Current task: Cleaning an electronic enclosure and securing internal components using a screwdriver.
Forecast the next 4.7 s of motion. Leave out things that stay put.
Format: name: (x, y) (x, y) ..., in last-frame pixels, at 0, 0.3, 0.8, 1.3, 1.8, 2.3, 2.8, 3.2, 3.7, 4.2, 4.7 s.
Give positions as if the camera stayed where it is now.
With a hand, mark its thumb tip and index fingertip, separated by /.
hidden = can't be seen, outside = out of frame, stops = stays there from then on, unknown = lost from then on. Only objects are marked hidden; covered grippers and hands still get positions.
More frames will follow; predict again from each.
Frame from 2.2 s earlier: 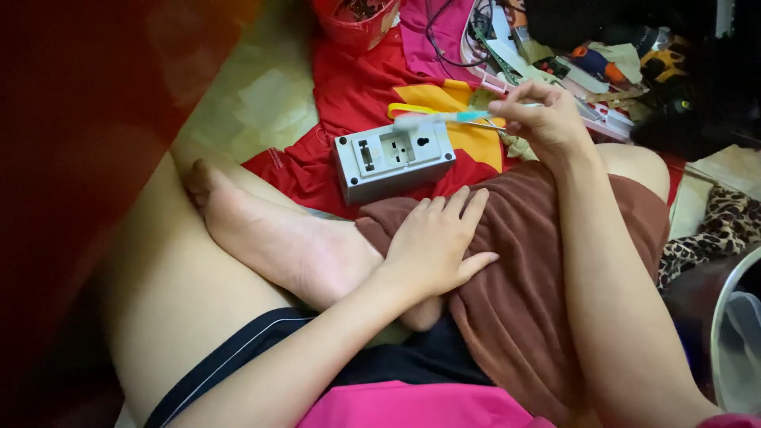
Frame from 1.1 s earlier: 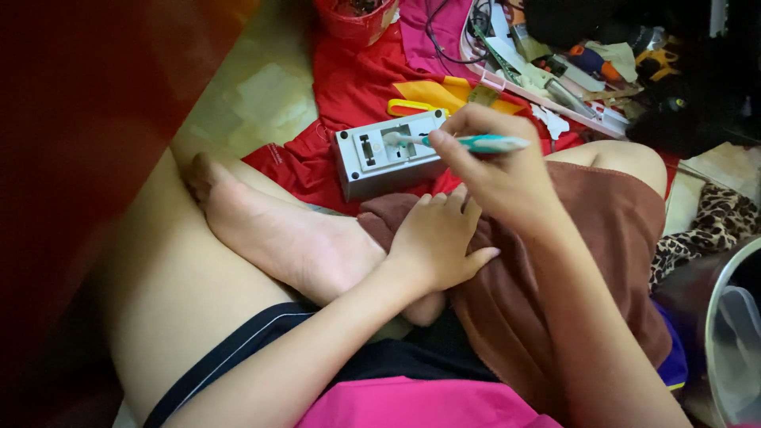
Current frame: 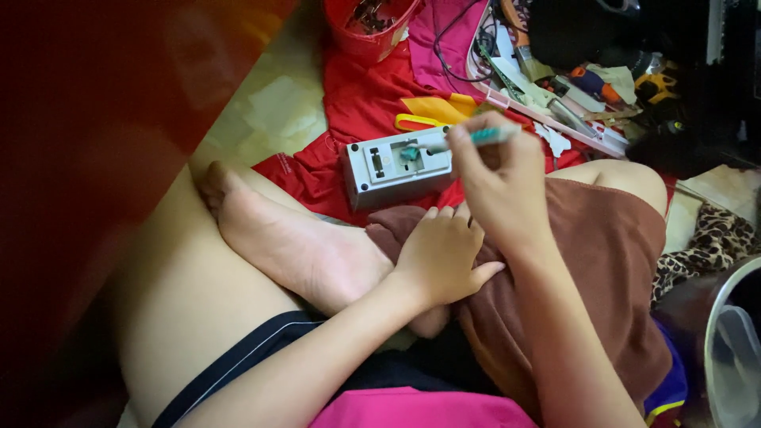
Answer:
teal and white toothbrush: (461, 141) (456, 140) (447, 149) (422, 165) (445, 163) (473, 135) (464, 165) (477, 156) (440, 176) (471, 162) (539, 169)
left hand: (497, 271)/(474, 226) (497, 269)/(469, 231) (499, 265)/(457, 201) (497, 256)/(453, 211) (495, 259)/(452, 207) (497, 258)/(453, 209) (495, 259)/(451, 210) (474, 271)/(451, 207) (363, 187)/(342, 125) (371, 189)/(339, 141) (372, 189)/(341, 142)
right hand: (458, 130)/(446, 140) (451, 120)/(439, 142) (441, 130)/(428, 157) (430, 155)/(417, 175) (456, 151)/(438, 169) (497, 125)/(477, 142) (488, 154)/(468, 171) (505, 148)/(484, 163) (463, 181)/(442, 183) (497, 170)/(479, 164) (569, 174)/(552, 172)

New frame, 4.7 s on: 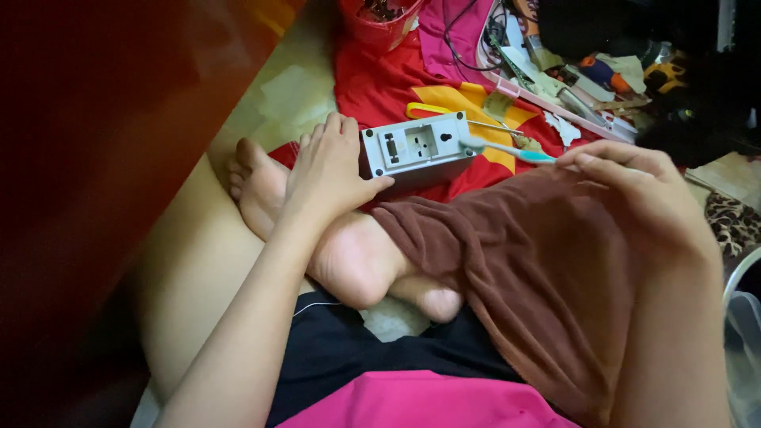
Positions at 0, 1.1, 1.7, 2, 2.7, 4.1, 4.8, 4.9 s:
brown cleaning cloth: (549, 271) (549, 271) (465, 183) (421, 226) (431, 211) (454, 199) (436, 203) (437, 201)
left hand: (382, 180)/(352, 134) (466, 189)/(466, 176) (346, 133)/(318, 92) (394, 125)/(365, 110) (397, 118)/(379, 137) (428, 104)/(416, 78) (379, 103)/(373, 130) (381, 103)/(374, 131)
right hand: (584, 164)/(566, 162) outside (554, 112)/(579, 89) (402, 123)/(414, 100) (395, 102)/(420, 133) (442, 106)/(441, 75) (390, 105)/(418, 138) (392, 101)/(416, 133)

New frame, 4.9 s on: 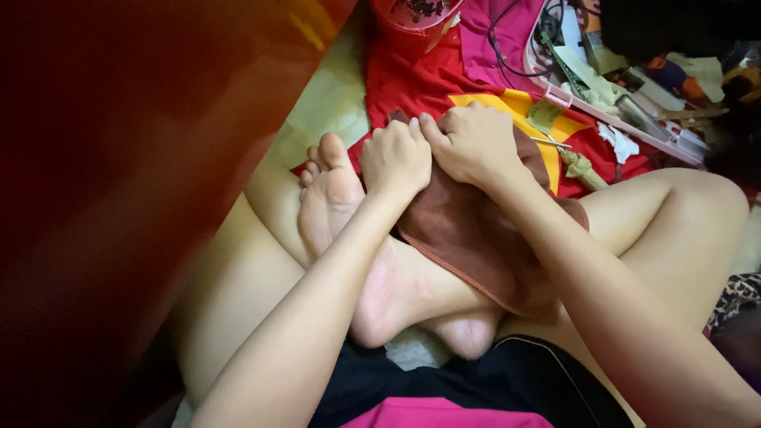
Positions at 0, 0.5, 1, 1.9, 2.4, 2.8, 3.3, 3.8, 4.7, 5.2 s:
brown cleaning cloth: (470, 220) (469, 213) (469, 215) (486, 248) (475, 228) (469, 225) (464, 227) (466, 219) (468, 218) (471, 201)
left hand: (413, 121)/(406, 146) (448, 107)/(437, 128) (427, 139)/(420, 145) (447, 124)/(439, 136) (430, 151)/(422, 158) (413, 137)/(408, 156) (431, 136)/(423, 147) (466, 111)/(466, 124) (475, 91)/(470, 88) (526, 117)/(478, 104)
right hand: (425, 119)/(448, 147) (468, 92)/(474, 109) (429, 113)/(448, 131) (472, 91)/(488, 124) (433, 141)/(420, 128) (420, 128)/(436, 146) (445, 124)/(457, 134) (471, 101)/(487, 87) (476, 105)/(492, 89) (490, 134)/(518, 129)

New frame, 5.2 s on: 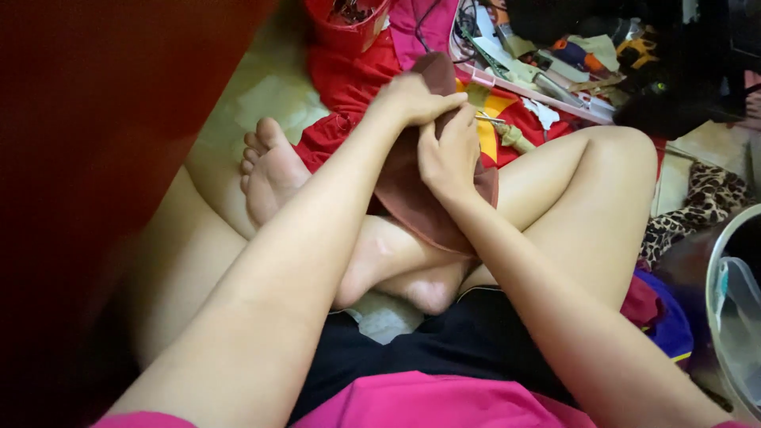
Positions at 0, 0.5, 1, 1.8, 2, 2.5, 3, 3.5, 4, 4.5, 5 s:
brown cleaning cloth: (416, 178) (406, 168) (420, 155) (380, 137) (378, 135) (392, 138) (367, 133) (369, 136) (381, 135) (388, 124) (393, 143)
left hand: (462, 99)/(420, 92) (458, 116)/(455, 111) (418, 94)/(398, 78) (393, 130)/(318, 126) (391, 125)/(316, 140) (392, 144)/(345, 138) (376, 162)/(324, 148) (400, 147)/(311, 167) (389, 149)/(341, 148) (379, 160)/(384, 125) (402, 192)/(417, 174)
right hand: (428, 115)/(454, 109) (415, 124)/(442, 120) (414, 167)/(454, 153) (424, 94)/(430, 105) (411, 88)/(441, 108) (418, 101)/(431, 106) (371, 127)/(382, 105) (390, 121)/(400, 98) (413, 106)/(419, 107) (426, 103)/(433, 117) (419, 116)/(423, 110)

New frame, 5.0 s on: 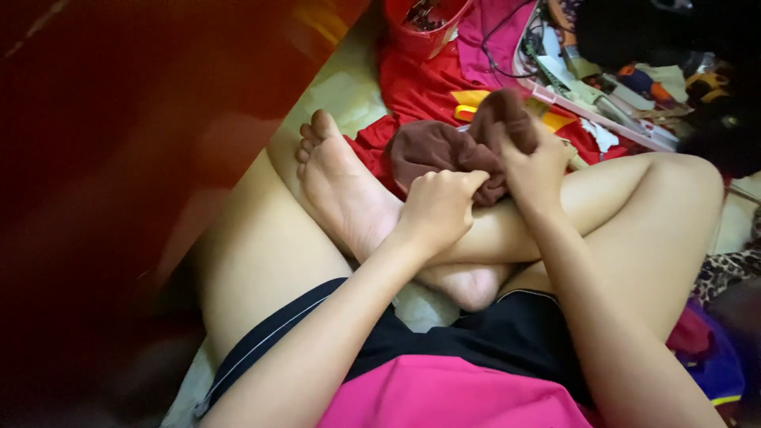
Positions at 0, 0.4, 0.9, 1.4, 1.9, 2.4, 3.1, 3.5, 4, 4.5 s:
brown cleaning cloth: (464, 149) (452, 148) (442, 147) (443, 145) (520, 178) (634, 184) (533, 147) (474, 130) (486, 121) (534, 135)
silver-grey speaker enclosure: hidden hidden hidden hidden (473, 139) (479, 149) (482, 127) (447, 120) (472, 113) (476, 127)
left hand: (466, 198)/(482, 182) (455, 198)/(469, 182) (452, 196)/(470, 185) (452, 195)/(470, 186) (494, 208)/(507, 186) (492, 158)/(464, 112) (481, 107)/(456, 129) (439, 116)/(434, 135) (443, 104)/(451, 122) (455, 107)/(460, 135)
right hand: (495, 125)/(500, 119) (470, 151)/(475, 124) (452, 141)/(450, 128) (466, 138)/(468, 128) (593, 124)/(566, 120) outside/(723, 94) (543, 92)/(536, 95) (434, 148)/(458, 85) (449, 145)/(472, 85) (518, 34)/(513, 11)

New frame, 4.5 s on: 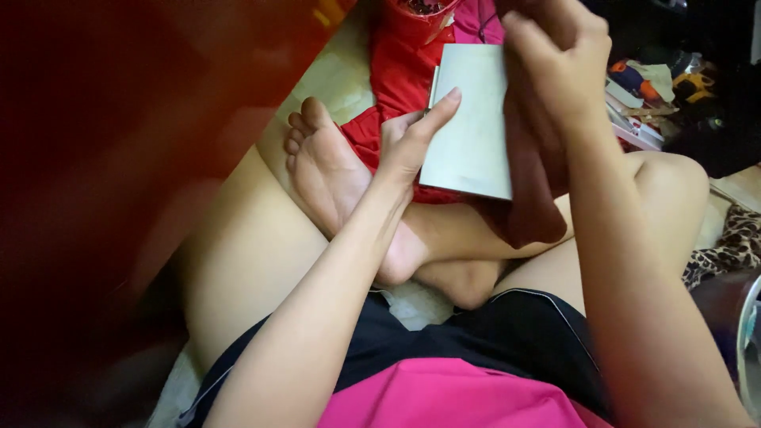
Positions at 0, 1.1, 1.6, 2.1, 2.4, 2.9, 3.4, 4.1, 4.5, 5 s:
brown cleaning cloth: (531, 131) (510, 160) (523, 133) (524, 132) (522, 136) (521, 142) (515, 122) (535, 197) (524, 197) (491, 186)
silver-grey speaker enclosure: (473, 121) (457, 98) (457, 105) (458, 112) (457, 126) (477, 119) (471, 129) (499, 125) (493, 124) (432, 114)
left hand: (451, 100)/(454, 130) (421, 85)/(431, 105) (422, 89)/(437, 101) (428, 93)/(438, 111) (429, 103)/(444, 114) (481, 94)/(468, 117) (490, 101)/(471, 119) (494, 110)/(473, 113) (480, 104)/(466, 114) (427, 88)/(414, 111)
right hand: (519, 24)/outside (538, 109)/(526, 101) (527, 2)/(514, 1) (541, 13)/(518, 20) (532, 27)/(528, 2) (507, 112)/(570, 56) (496, 102)/(546, 40) (561, 93)/(549, 118) (558, 99)/(559, 99) (520, 124)/(516, 124)

